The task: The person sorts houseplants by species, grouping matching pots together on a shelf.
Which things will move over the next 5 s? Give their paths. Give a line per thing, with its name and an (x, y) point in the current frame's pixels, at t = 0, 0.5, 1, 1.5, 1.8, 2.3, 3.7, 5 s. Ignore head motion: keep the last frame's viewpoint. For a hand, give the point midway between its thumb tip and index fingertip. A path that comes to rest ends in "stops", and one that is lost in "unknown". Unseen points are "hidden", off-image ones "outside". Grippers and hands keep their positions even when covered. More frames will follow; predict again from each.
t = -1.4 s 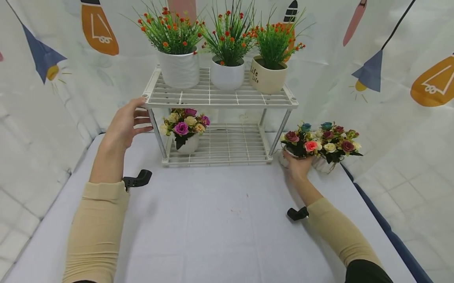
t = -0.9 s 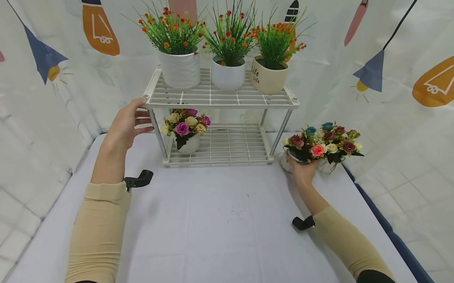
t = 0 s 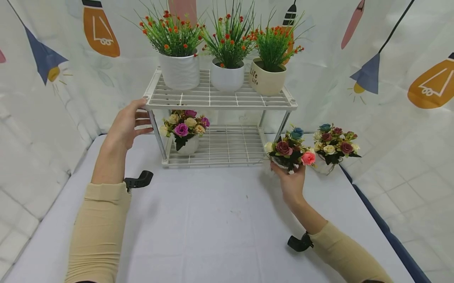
white pot of coral pink, maroon and blue roses: (287, 153) (264, 148) (242, 140) (229, 134) (224, 132) stops
right hand: (279, 158) (255, 151) (233, 142) (219, 134) (212, 132) (210, 132) (253, 154) (328, 165)

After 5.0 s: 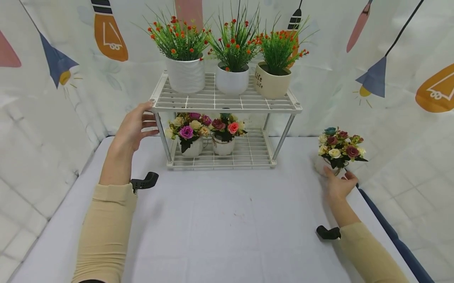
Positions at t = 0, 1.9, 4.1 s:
white pot of cream, maroon and blue roses: (338, 152) hidden (258, 133)

